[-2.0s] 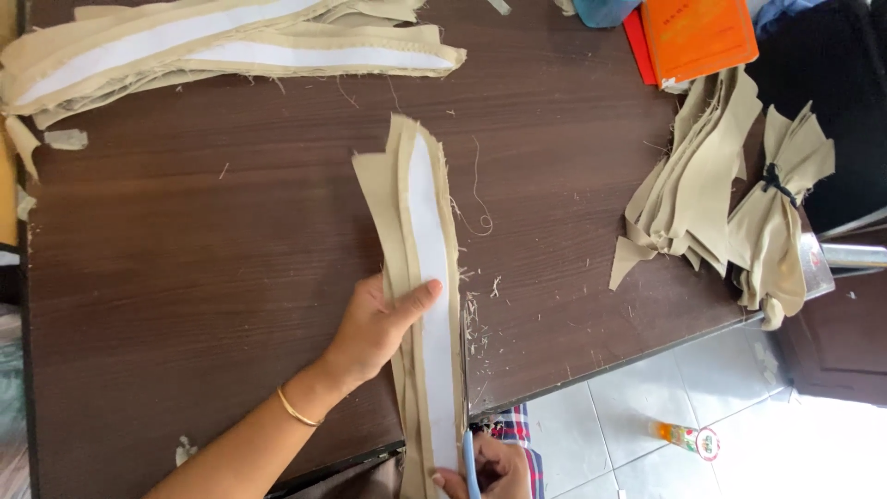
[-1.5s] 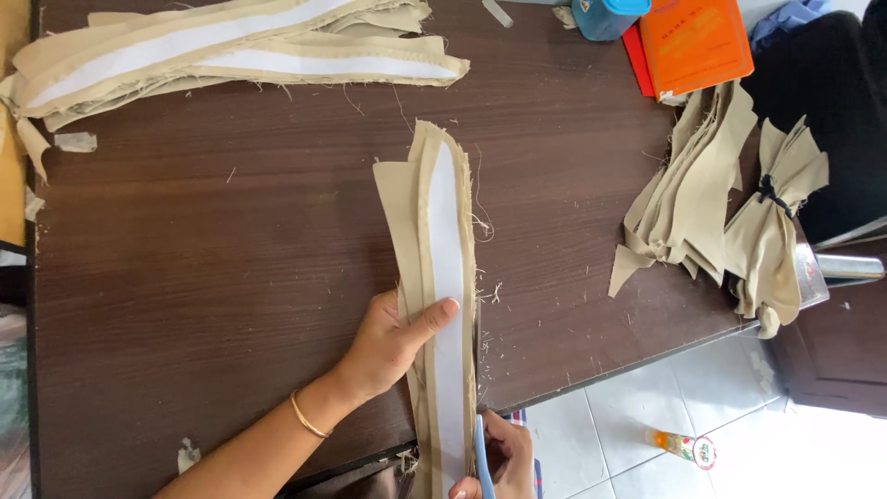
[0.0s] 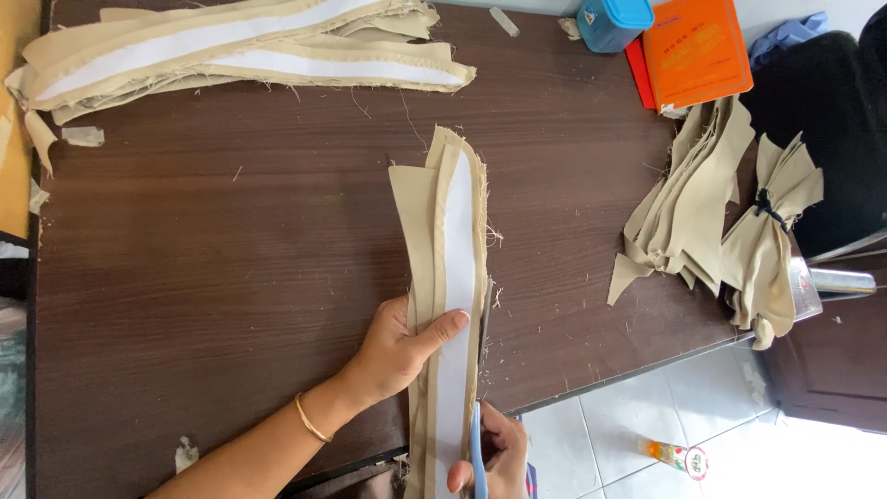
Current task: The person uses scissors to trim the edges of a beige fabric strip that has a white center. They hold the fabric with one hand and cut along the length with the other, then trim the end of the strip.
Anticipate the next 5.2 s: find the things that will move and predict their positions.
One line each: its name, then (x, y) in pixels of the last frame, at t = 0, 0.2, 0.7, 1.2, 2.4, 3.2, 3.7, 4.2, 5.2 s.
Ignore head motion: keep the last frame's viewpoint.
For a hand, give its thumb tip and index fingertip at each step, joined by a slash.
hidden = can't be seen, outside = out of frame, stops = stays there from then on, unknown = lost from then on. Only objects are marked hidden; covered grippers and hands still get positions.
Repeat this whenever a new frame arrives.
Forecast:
beige fabric strip with white center: (450, 353) (450, 354) (453, 361) (450, 360) (454, 363) (424, 368) (427, 378) (426, 379) (424, 392)
blue-handled scissors: (477, 399) (475, 399) (483, 400) (481, 389) (486, 379) (458, 410) (463, 386) (459, 388) (463, 381)
left hand: (463, 316)/(473, 313) (462, 315)/(468, 321) (468, 322)/(480, 312) (465, 321)/(470, 323) (470, 325)/(443, 351) (421, 275)/(429, 293) (427, 283)/(401, 321) (428, 283)/(431, 307) (442, 297)/(411, 336)
right hand: (452, 476)/(476, 456) (446, 468)/(476, 456) (467, 481)/(484, 444) (453, 469)/(477, 451) (449, 449)/(486, 447) (425, 477)/(447, 454) (435, 475)/(474, 446) (427, 464)/(465, 448) (430, 462)/(465, 441)

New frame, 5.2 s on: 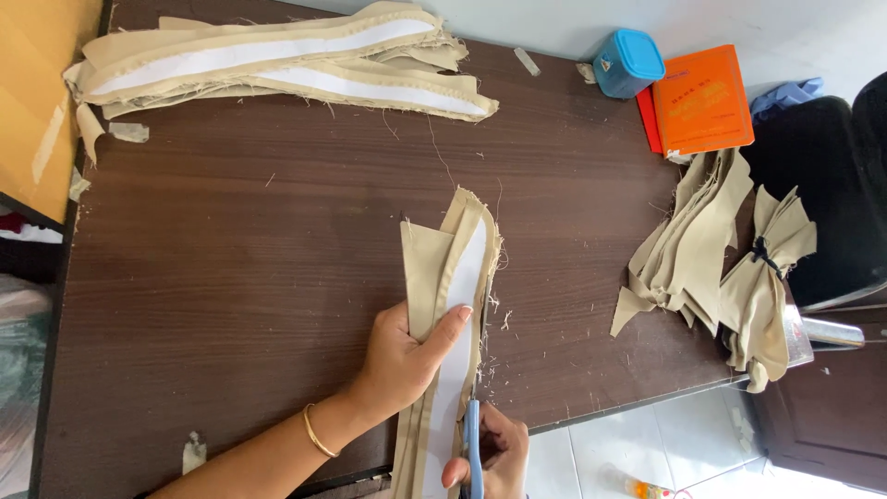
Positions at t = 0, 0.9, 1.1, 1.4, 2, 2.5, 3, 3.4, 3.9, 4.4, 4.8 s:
beige fabric strip with white center: (441, 402) (440, 387) (438, 384) (434, 395) (457, 399) (463, 409) (461, 408) (464, 421) (461, 426) (467, 437) (467, 437)
blue-handled scissors: (474, 396) (475, 398) (471, 398) (518, 412) (491, 427) (493, 409) (490, 405) (496, 408) (490, 393) (501, 398) (502, 390)
left hand: (464, 312)/(431, 347) (449, 302)/(455, 293) (443, 282)/(441, 262) (441, 286)/(382, 227) (463, 307)/(466, 265) (473, 323)/(474, 271) (473, 324)/(475, 274) (480, 333)/(482, 283) (480, 333)/(485, 287) (491, 349)/(498, 297) (491, 351)/(499, 298)
right hand: (441, 472)/(471, 457) (428, 453)/(451, 456) (427, 454)/(464, 467) outside/(484, 459) (487, 498)/(486, 483) (470, 484)/(482, 461) (459, 470)/(480, 459) (485, 480)/(478, 465) (450, 451)/(478, 448) (468, 455)/(482, 448) (472, 460)/(484, 445)

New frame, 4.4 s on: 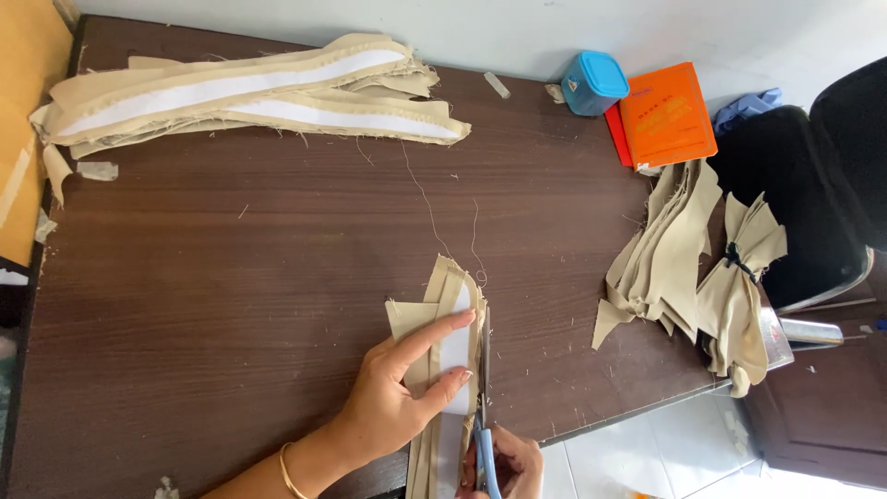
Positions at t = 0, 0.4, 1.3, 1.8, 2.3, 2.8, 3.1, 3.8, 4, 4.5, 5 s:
beige fabric strip with white center: (443, 463) (444, 463) (444, 473) (443, 468) (446, 414) (351, 312) (342, 315) (336, 323) (330, 314) (336, 309) (325, 302)
blue-handled scissors: (482, 419) (481, 411) (494, 414) (493, 402) (533, 359) (550, 274) (544, 235) (529, 227) (513, 222) stops
long loose beige thread: (430, 215) (430, 215) (430, 215) (430, 215) (430, 215) (430, 215) (430, 215) (430, 215) (430, 215) (424, 221) (411, 304)
left hand: (465, 371)/(470, 318) (465, 373)/(470, 319) (468, 382)/(480, 329) (467, 379)/(477, 326) (447, 373)/(448, 288) (318, 251)/(301, 209) (324, 243)/(317, 202) (336, 242)/(322, 210) (332, 237)/(317, 204) (322, 233)/(313, 203) (311, 230)/(311, 206)
right hand: (449, 481)/(466, 472) (451, 486)/(467, 469) (470, 488)/(477, 470) (459, 470)/(483, 465) (497, 412)/(513, 416) (577, 313)/(576, 308) (578, 272)/(576, 267) (554, 262)/(555, 256) (512, 219)/(523, 197) (451, 253)/(435, 223) outside/(389, 460)

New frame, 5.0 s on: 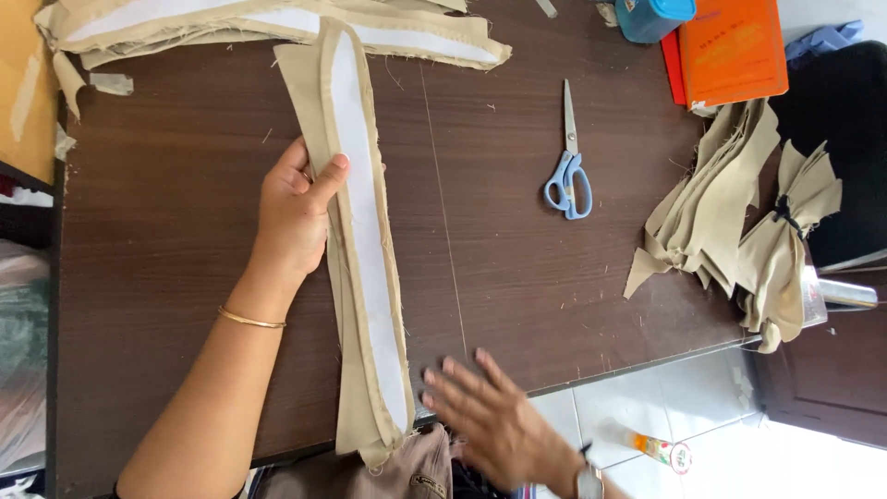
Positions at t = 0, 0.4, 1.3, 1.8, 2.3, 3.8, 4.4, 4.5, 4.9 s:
beige fabric strip with white center: (360, 236) (355, 250) (350, 267) (340, 259) stops
blue-handled scissors: (571, 152) (571, 152) (569, 152) (560, 159) (498, 137) (460, 128) (464, 142) (462, 140) (455, 129)
long loose beige thread: (449, 243) (443, 242) (443, 242) (444, 233) (436, 236) (424, 237) (416, 226) stops
left hand: (345, 157)/(344, 131) (335, 162)/(334, 138) (391, 206)/(390, 144) (465, 286)/(459, 264) (439, 229)/(438, 227) (437, 234)/(435, 188) (426, 208)/(425, 193) (426, 207)/(423, 194) (427, 210)/(425, 202)
right hand: (447, 453)/(422, 394) (500, 424)/(503, 427) (542, 184)/(566, 167) (552, 197)/(562, 197) (522, 147)/(514, 170) (493, 138)/(485, 164) (504, 153)/(491, 180) (500, 149)/(487, 177) (477, 147)/(477, 164)

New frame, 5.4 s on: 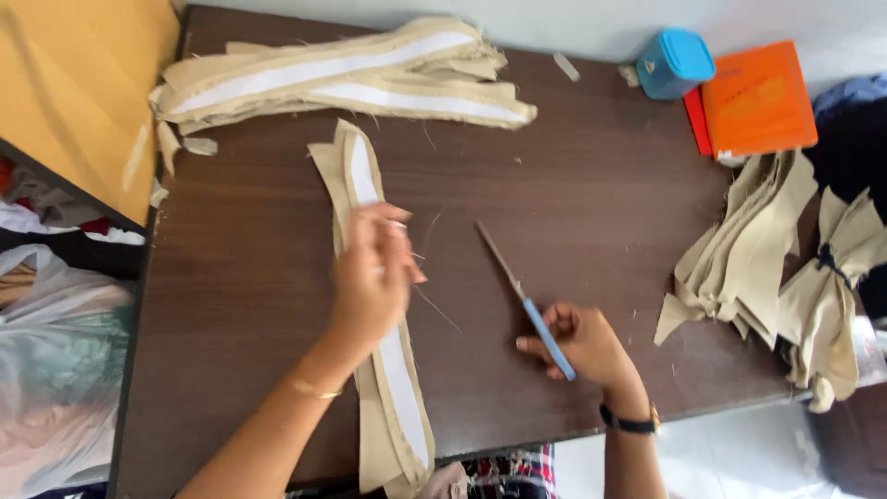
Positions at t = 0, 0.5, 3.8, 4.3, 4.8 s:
beige fabric strip with white center: (371, 298) (371, 298) (409, 244) (450, 216) (441, 217)
blue-handled scissors: (525, 299) (570, 415) hidden (489, 417) (478, 410)
left hand: (388, 233)/(396, 221) outside (446, 362)/(439, 319) (474, 300)/(476, 287) (455, 306)/(481, 287)
right hand: (520, 351)/(540, 338) (575, 473)/(599, 459) unknown

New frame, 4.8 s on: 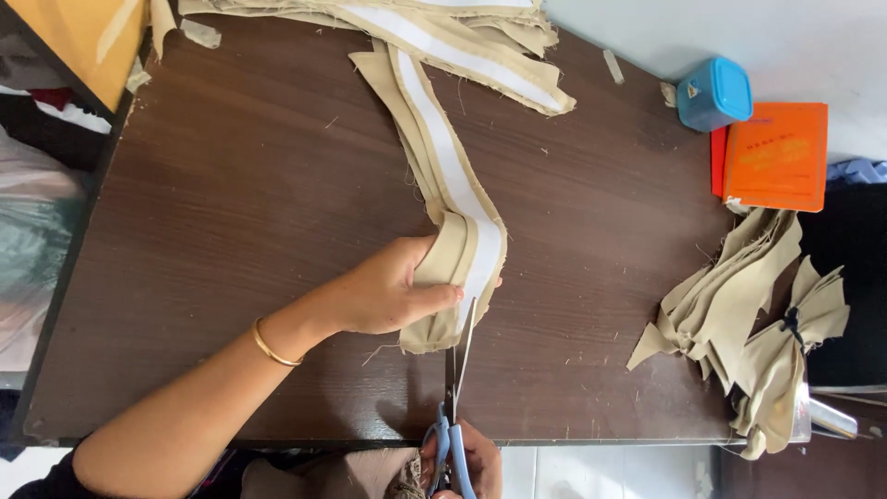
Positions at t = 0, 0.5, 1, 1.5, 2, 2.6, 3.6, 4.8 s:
right hand: (438, 493)/(424, 457) (441, 490)/(424, 458) outside/(427, 465) (440, 496)/(424, 457) (442, 493)/(424, 456) (458, 496)/(426, 457) (446, 493)/(425, 465) outside/(428, 466)

